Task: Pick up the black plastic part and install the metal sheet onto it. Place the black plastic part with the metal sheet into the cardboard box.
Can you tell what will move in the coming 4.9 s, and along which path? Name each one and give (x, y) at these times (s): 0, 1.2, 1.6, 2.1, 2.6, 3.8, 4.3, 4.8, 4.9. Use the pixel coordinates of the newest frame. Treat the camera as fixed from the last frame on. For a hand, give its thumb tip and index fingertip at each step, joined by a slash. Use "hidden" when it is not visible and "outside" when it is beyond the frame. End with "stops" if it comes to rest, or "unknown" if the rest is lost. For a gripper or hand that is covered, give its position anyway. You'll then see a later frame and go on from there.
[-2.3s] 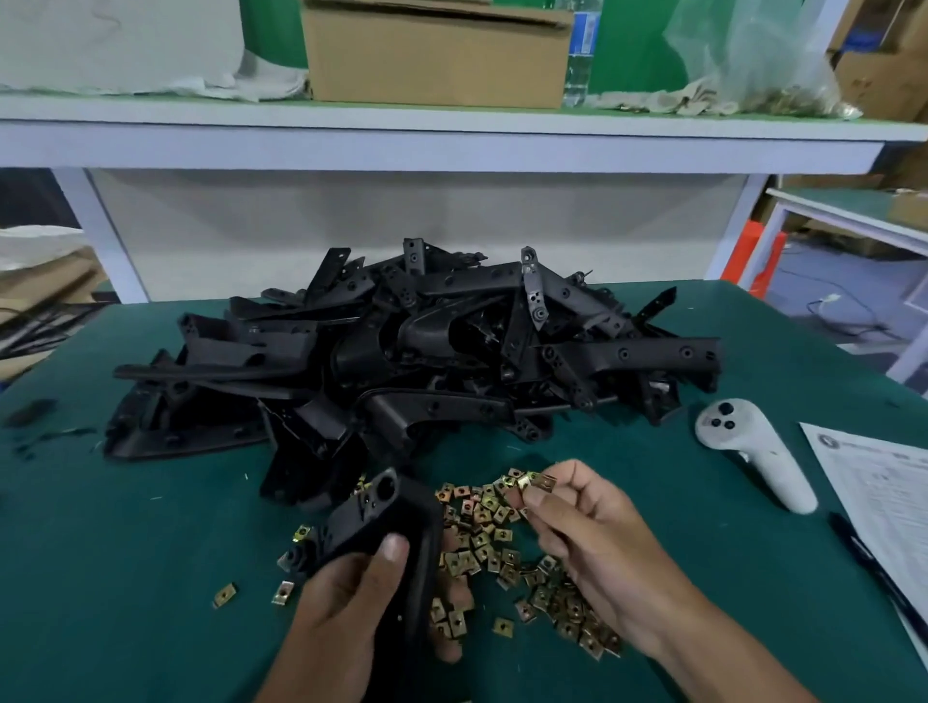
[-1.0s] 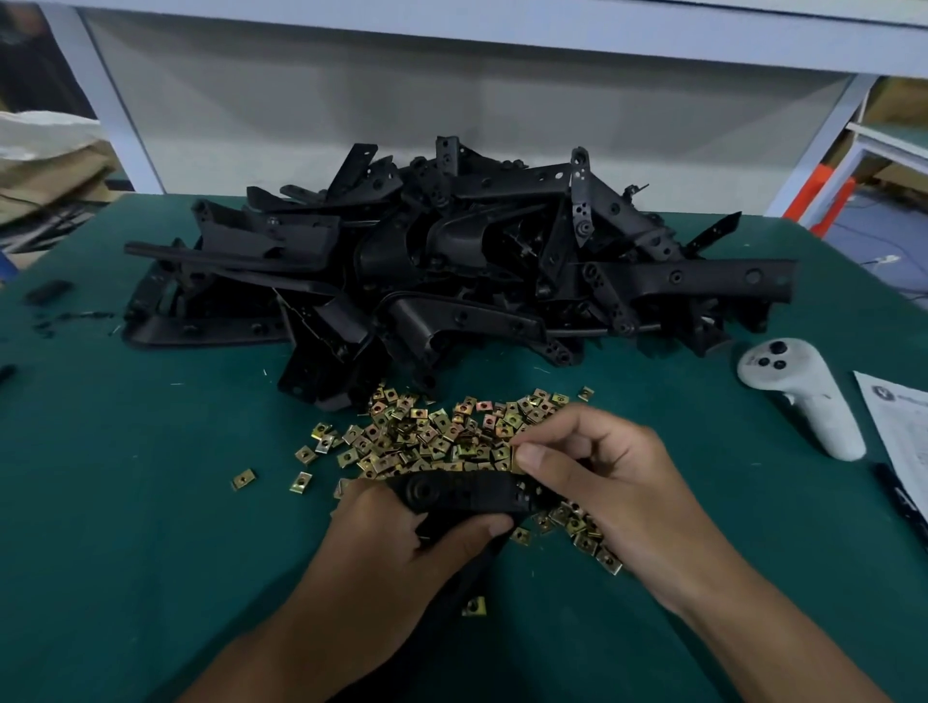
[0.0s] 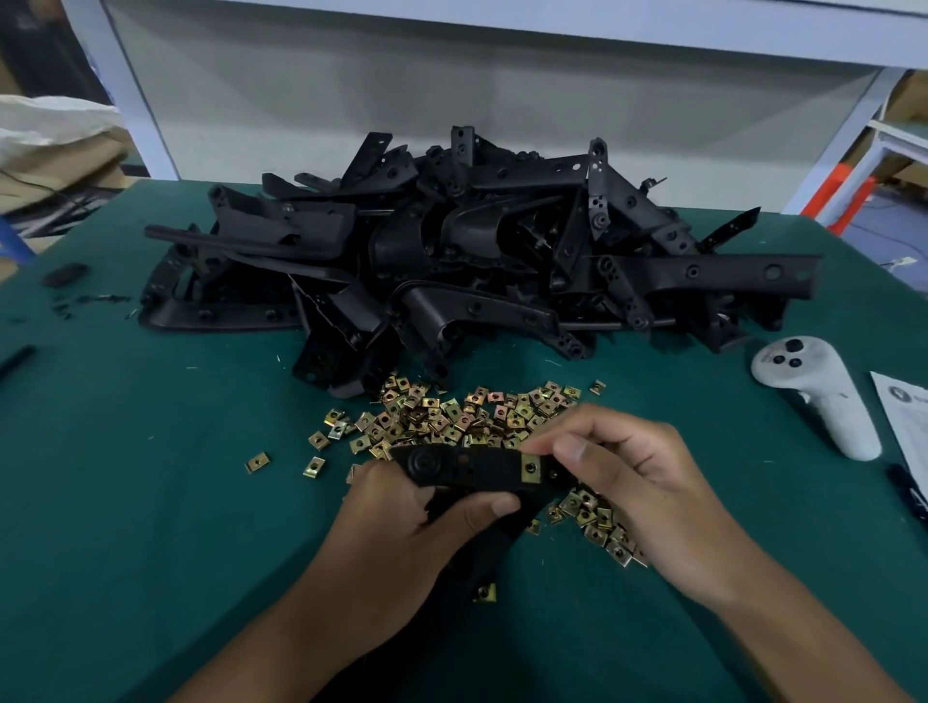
black plastic bracket: (471, 558) (478, 560) (491, 570) (499, 631) (489, 616) outside hidden hidden hidden
brass metal clip: (531, 468) (539, 479) (559, 496) (587, 531) (583, 522) hidden hidden hidden hidden
brass metal clip: hidden (576, 395) (539, 439) (517, 482) (523, 489) outside hidden hidden hidden
left hand: (525, 503)/(539, 476) (525, 525)/(536, 484) (537, 519)/(561, 527) (541, 553)/(540, 540) (532, 520)/(513, 537) outside outside (454, 478)/(438, 470) (455, 458)/(443, 440)
right hand: (557, 433)/(521, 449) (582, 406)/(560, 371) (546, 448)/(535, 419) (523, 480)/(513, 471) (534, 474)/(517, 476) unknown

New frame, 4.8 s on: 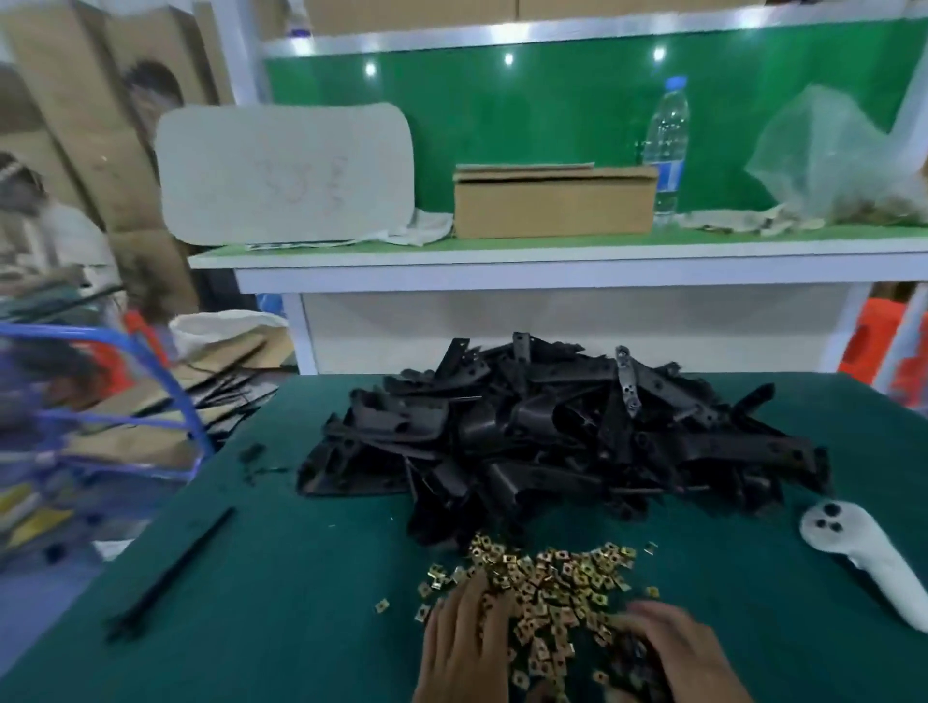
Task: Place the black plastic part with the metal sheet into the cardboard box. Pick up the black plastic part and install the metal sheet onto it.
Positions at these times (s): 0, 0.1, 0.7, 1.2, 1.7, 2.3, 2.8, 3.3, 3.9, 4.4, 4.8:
black plastic bracket: (534, 480) (534, 480) (544, 532) (502, 624) (505, 645) (519, 654) (531, 682) (528, 684) (530, 685) (527, 678) (536, 681)
brass metal clip: hidden hidden hidden hidden hidden (604, 558) (582, 588) (574, 599) (570, 599) (563, 604) (573, 613)
left hand: (532, 622)/(518, 619) (531, 604)/(520, 590) (482, 555)/(453, 506) (478, 554)/(482, 558) (498, 581)/(491, 567) (540, 612)/(515, 596) (566, 649)/(518, 613) (556, 630)/(513, 606) (555, 622)/(514, 600) (551, 616)/(507, 594) (555, 624)/(518, 601)
right hand: (635, 654)/(627, 612) (563, 583)/(560, 550) (527, 488)/(513, 485) (545, 638)/(534, 605) (570, 616)/(565, 605) (608, 557)/(591, 545) (576, 589)/(564, 579) (580, 596)/(566, 588) (572, 592)/(567, 600) (579, 584)/(562, 601) (598, 593)/(565, 571)

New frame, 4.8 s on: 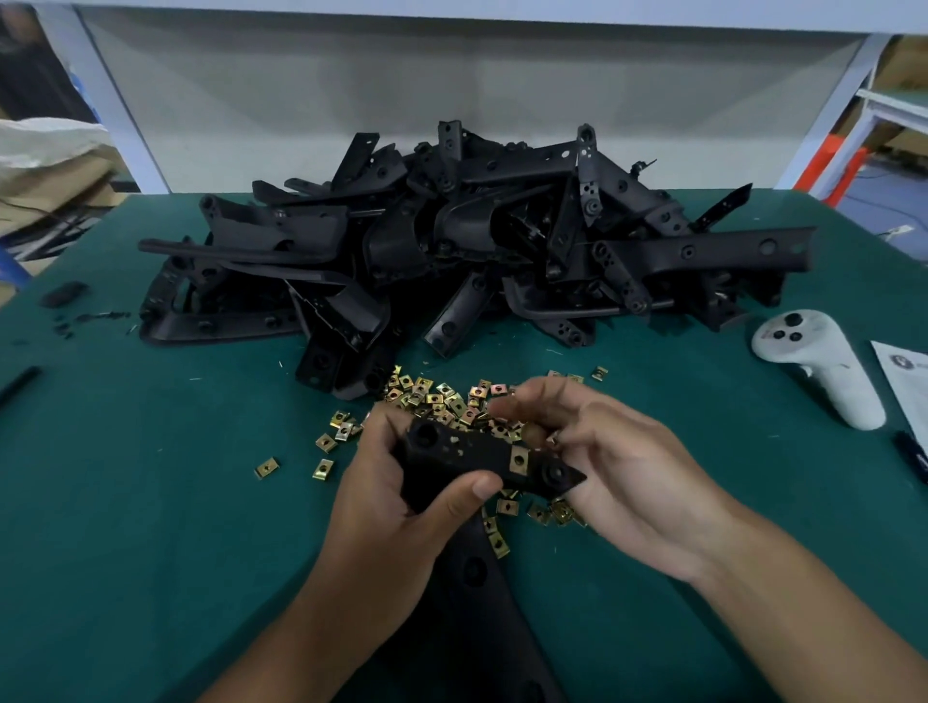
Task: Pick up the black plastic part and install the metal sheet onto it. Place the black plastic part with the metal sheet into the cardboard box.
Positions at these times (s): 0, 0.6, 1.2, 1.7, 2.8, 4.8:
black plastic bracket: (467, 548) (474, 557) (478, 563) (489, 570) (479, 555) hidden
brass metal clip: (519, 459) (536, 480) (545, 491) (570, 514) (554, 494) hidden
brass metal clip: hidden (529, 412) (535, 412) (513, 444) (499, 459) hidden
left hand: (495, 477)/(442, 450) (514, 508)/(447, 476) (525, 514)/(455, 481) (510, 494)/(491, 483) (493, 472)/(465, 476) unknown
right hand: (546, 430)/(506, 408) (534, 418)/(512, 400) (522, 433)/(517, 404) (521, 453)/(509, 435) (530, 426)/(492, 439) unknown

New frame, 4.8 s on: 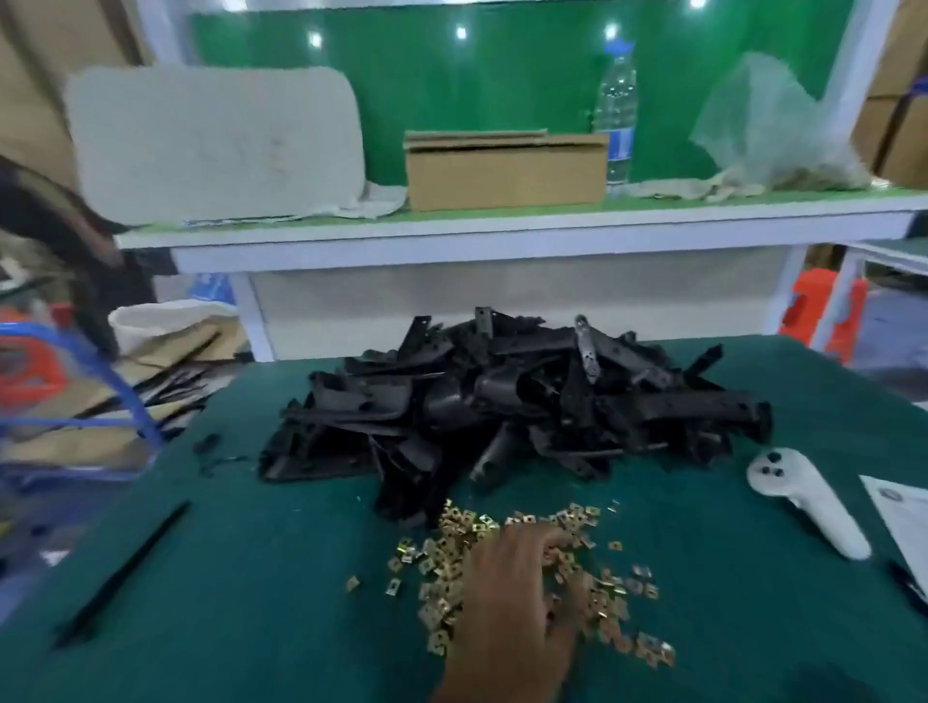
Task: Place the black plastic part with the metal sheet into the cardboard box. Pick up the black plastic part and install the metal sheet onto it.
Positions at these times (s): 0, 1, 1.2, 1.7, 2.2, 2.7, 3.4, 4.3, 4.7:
black plastic bracket: hidden hidden (336, 441) (382, 430) (390, 419) (475, 460) (485, 555) (494, 630) (496, 639)
brass metal clip: hidden hidden hidden hidden hidden (577, 525) (569, 531) (550, 547) (544, 552)

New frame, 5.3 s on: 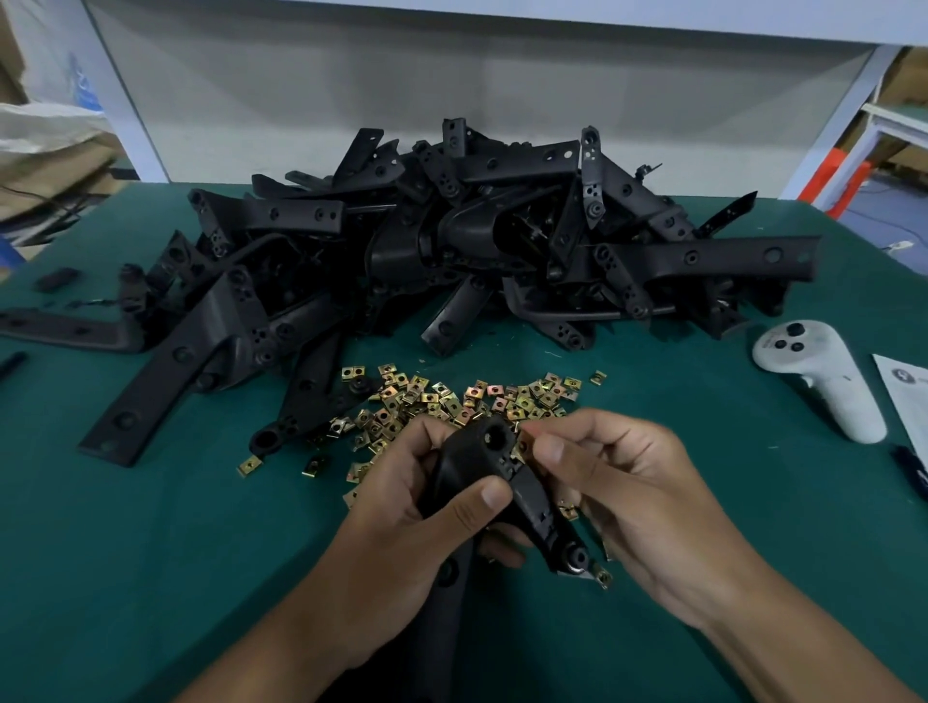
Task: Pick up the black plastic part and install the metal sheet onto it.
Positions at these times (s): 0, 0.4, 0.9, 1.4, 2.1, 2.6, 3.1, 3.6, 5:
black plastic bracket: (450, 554) (438, 540) (424, 521) (434, 531) (428, 537) (432, 546) (432, 549) (435, 559) outside
brass metal clip: (521, 442) (484, 434) (464, 416) (473, 426) (464, 420) (477, 431) (478, 433) (488, 441) outside
brass metal clip: hidden hidden hidden (551, 418) (560, 416) (535, 459) (539, 474) (538, 495) outside
left hand: (508, 479)/(469, 464) (488, 457)/(465, 452) (482, 460)/(458, 376) (491, 460)/(479, 422) (506, 488)/(478, 428) (505, 497)/(484, 445) (504, 501)/(480, 447) (514, 510)/(489, 455) outside
right hand: (542, 439)/(517, 434) (537, 443)/(493, 424) (537, 458)/(529, 454) (550, 429)/(533, 396) (553, 433)/(536, 407) (542, 449)/(545, 469) (547, 458)/(551, 485) (535, 478)/(570, 513) outside

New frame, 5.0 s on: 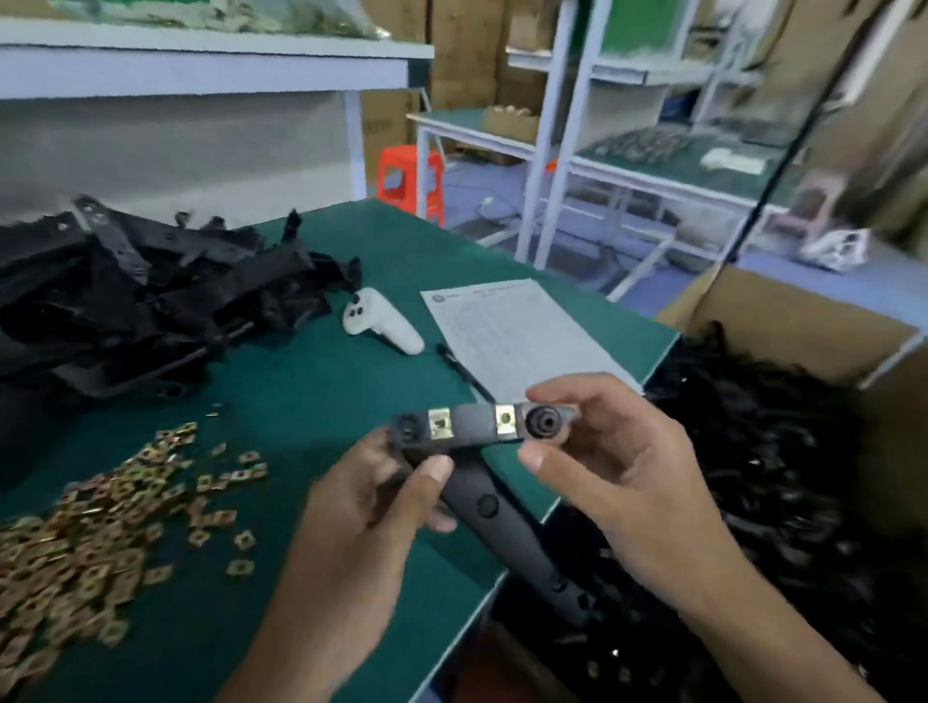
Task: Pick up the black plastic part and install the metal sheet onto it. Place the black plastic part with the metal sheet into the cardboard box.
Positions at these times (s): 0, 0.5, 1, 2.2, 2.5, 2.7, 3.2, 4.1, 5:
black plastic bracket: outside outside outside outside outside outside outside outside (77, 658)
brass metal clip: hidden hidden hidden (115, 510) (76, 525) (47, 536) (45, 525) hidden (50, 535)
left hand: (452, 465)/(455, 437) (426, 512)/(428, 515) outside outside outside outside outside outside (0, 622)/outside

